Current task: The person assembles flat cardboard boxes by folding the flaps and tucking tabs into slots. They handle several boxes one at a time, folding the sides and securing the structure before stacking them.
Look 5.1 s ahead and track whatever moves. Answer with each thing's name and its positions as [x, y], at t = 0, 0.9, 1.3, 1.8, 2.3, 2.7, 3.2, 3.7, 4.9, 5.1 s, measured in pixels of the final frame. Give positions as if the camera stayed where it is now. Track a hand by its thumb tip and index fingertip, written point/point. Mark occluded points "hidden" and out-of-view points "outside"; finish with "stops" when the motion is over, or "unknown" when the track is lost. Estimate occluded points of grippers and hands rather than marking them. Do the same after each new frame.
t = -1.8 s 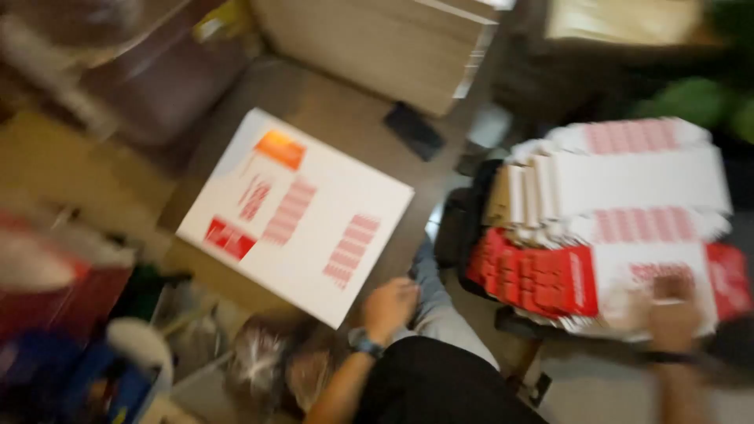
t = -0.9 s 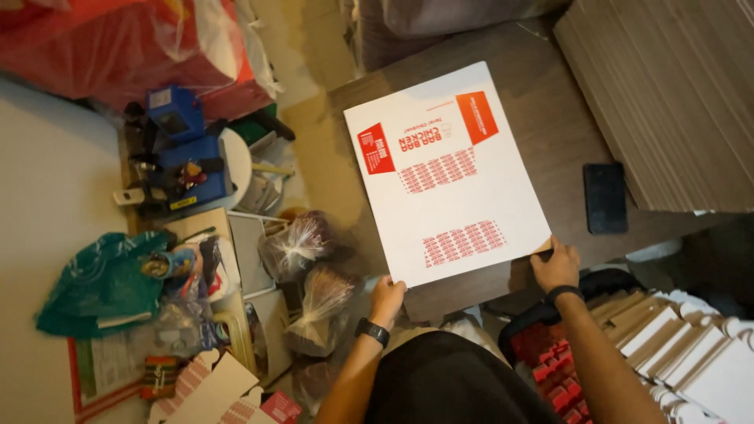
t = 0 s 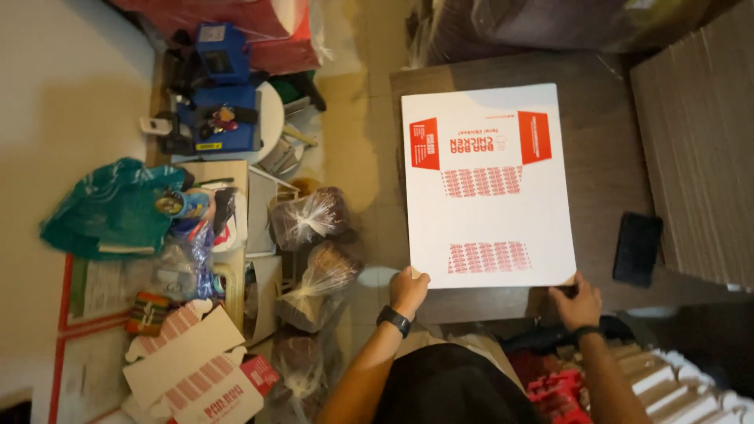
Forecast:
red and white printed die-cut box blanks: [488, 188] [502, 188] [504, 191] [670, 177] [594, 263] [578, 269] [541, 251] [505, 215] [478, 203] [474, 215]
left hand: [428, 279]/[422, 276] [430, 270]/[426, 270] [447, 249]/[438, 252] [528, 343]/[497, 343] [417, 345]/[424, 335] [404, 316]/[348, 281] [397, 300]/[383, 295] [405, 256]/[392, 264] [423, 285]/[408, 279] [415, 274]/[400, 269]
right hand: [549, 284]/[577, 269] [563, 287]/[578, 271] [563, 285]/[571, 276] [658, 221]/[648, 205] outside/[715, 212] [706, 222]/[710, 227] [631, 230]/[645, 208] [559, 162]/[597, 169] [412, 277]/[425, 282] [417, 276]/[431, 282]

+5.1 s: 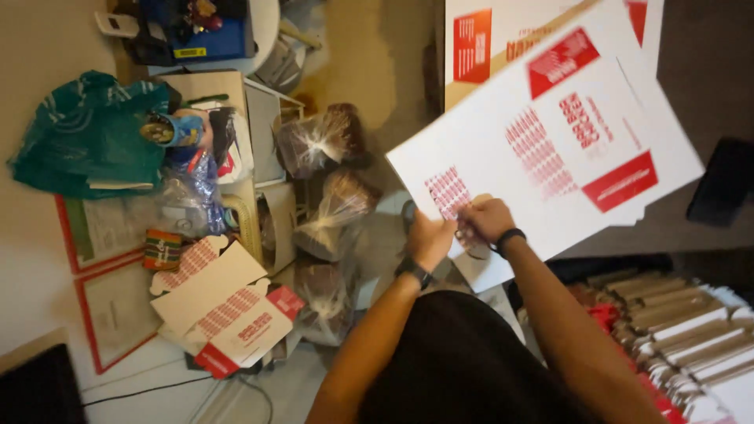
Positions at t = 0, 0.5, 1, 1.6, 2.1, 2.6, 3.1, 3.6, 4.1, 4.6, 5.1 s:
red and white printed die-cut box blanks: [544, 155] [536, 187] [536, 181] [534, 189] [548, 192] [522, 186] [549, 203] [545, 206] [552, 191] [557, 198] [563, 202]
left hand: [456, 221]/[436, 213] [498, 290]/[480, 284] [527, 299]/[575, 253] [530, 295]/[574, 247] [565, 278]/[567, 209] [531, 244]/[531, 196] [467, 210]/[442, 199] [456, 214]/[442, 213] [461, 251]/[427, 241] [467, 262]/[453, 249] [457, 265]/[441, 259]
right hand: [453, 218]/[467, 223] [530, 308]/[516, 305] [526, 307]/[516, 299] [523, 306]/[521, 303] [539, 289]/[544, 306] [541, 290]/[542, 288] [466, 231]/[464, 248] [456, 221]/[460, 230] [453, 244]/[460, 259] [445, 256]/[460, 252] [484, 260]/[475, 267]

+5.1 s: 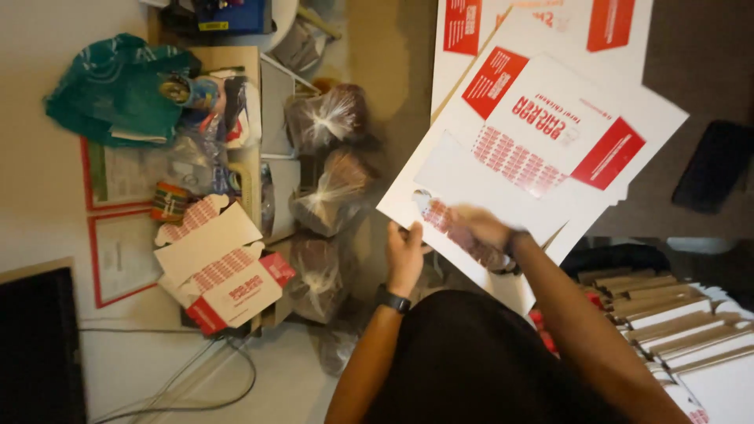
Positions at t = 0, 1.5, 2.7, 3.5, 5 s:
red and white printed die-cut box blanks: [524, 163] [540, 147] [508, 138] [486, 145] [496, 144]
left hand: [419, 219]/[408, 216] [424, 209]/[417, 209] [414, 203]/[394, 180] [497, 244]/[532, 181] [538, 216]/[548, 144]
right hand: [445, 216]/[440, 227] [571, 83]/[565, 75] [481, 207]/[481, 210] [514, 255]/[501, 279] [553, 182]/[545, 192]

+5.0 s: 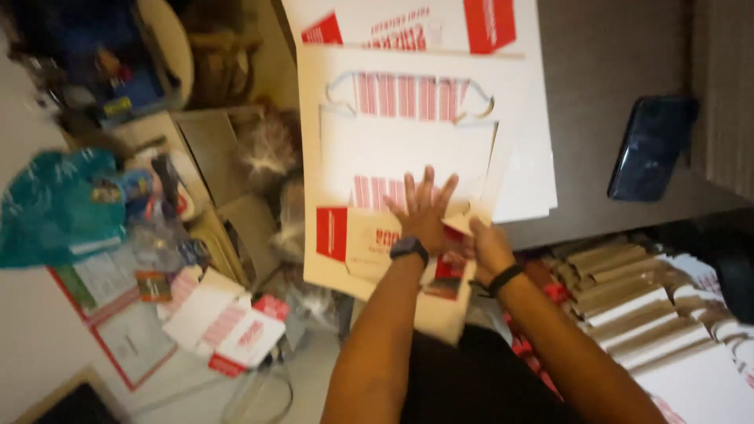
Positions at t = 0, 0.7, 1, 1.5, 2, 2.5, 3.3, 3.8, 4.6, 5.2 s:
red and white printed die-cut box blanks: [403, 183] [392, 183] [389, 182] [392, 191] [394, 198] [408, 194] [409, 190] [399, 195] [416, 199] [403, 185]
white cardboard offcut frames: hidden hidden hidden hidden hidden hidden hidden hidden [398, 222] [409, 236]
left hand: [465, 245]/[455, 173] [437, 216]/[429, 158] [461, 219]/[435, 152] [450, 219]/[435, 154] [380, 195]/[360, 166] [335, 195]/[327, 192] [325, 189]/[320, 187] [318, 214]/[307, 202] [317, 251]/[307, 244] [337, 275]/[314, 247]
right hand: [467, 215]/[465, 221] [461, 220]/[470, 221] [458, 221]/[474, 219] [457, 233]/[474, 229] [455, 242]/[471, 235] [331, 181]/[343, 208] [336, 193]/[345, 215] [331, 234]/[343, 247] [334, 248]/[352, 231] [469, 250]/[492, 211]

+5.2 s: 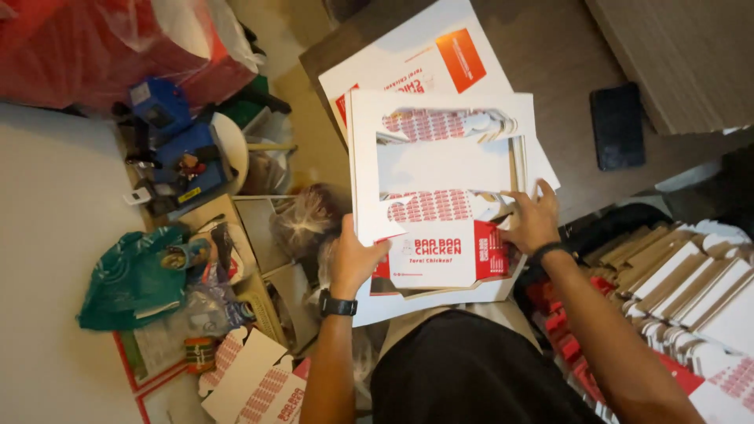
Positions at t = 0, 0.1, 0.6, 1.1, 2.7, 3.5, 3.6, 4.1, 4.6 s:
white cardboard offcut frames: [442, 200] [450, 206] [461, 222] [417, 219] outside outside outside hidden hidden
left hand: [387, 241]/[365, 225] [380, 243]/[359, 224] [381, 258]/[388, 217] [310, 259]/[307, 198] outside outside outside [383, 242]/[355, 240] [380, 233]/[375, 240]
right hand: [499, 234]/[509, 193] [505, 236]/[520, 194] [536, 251]/[539, 209] [599, 270]/[620, 179] outside outside outside [578, 202]/[575, 196] [498, 229]/[504, 241]

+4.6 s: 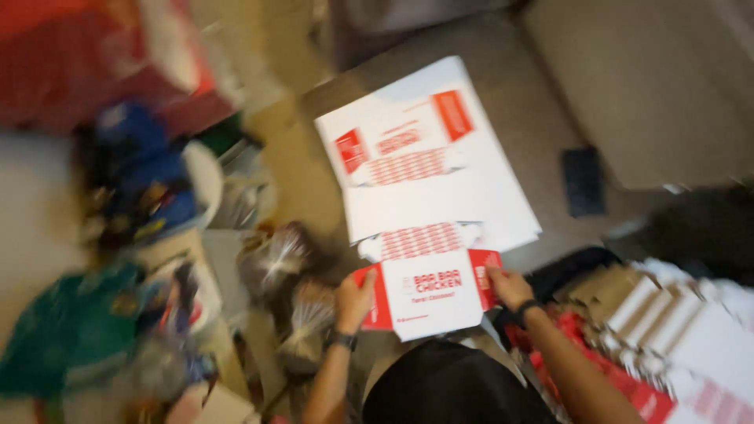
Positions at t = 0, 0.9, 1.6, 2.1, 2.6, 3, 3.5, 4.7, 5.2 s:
red and white printed die-cut box blanks: [418, 239] [678, 323] stops
stack of white and red printed cardboard sheets: [412, 147] [412, 147] [410, 174] [415, 188] [409, 198] [398, 210] [389, 213] [401, 221] [411, 222]
left hand: [372, 273]/[365, 280] [608, 355]/[587, 351] [382, 280]/[369, 273] [388, 310]/[365, 285] [359, 302]/[350, 291] [368, 291]/[360, 293] [371, 286]/[358, 295] [438, 304]/[430, 276] [460, 307]/[460, 251]
right hand: [485, 267]/[489, 279] outside [502, 225]/[517, 207] [497, 258]/[515, 243] [490, 291]/[501, 253] [460, 318]/[472, 296] [375, 298]/[379, 238] [482, 301]/[476, 304] [479, 311]/[474, 316]

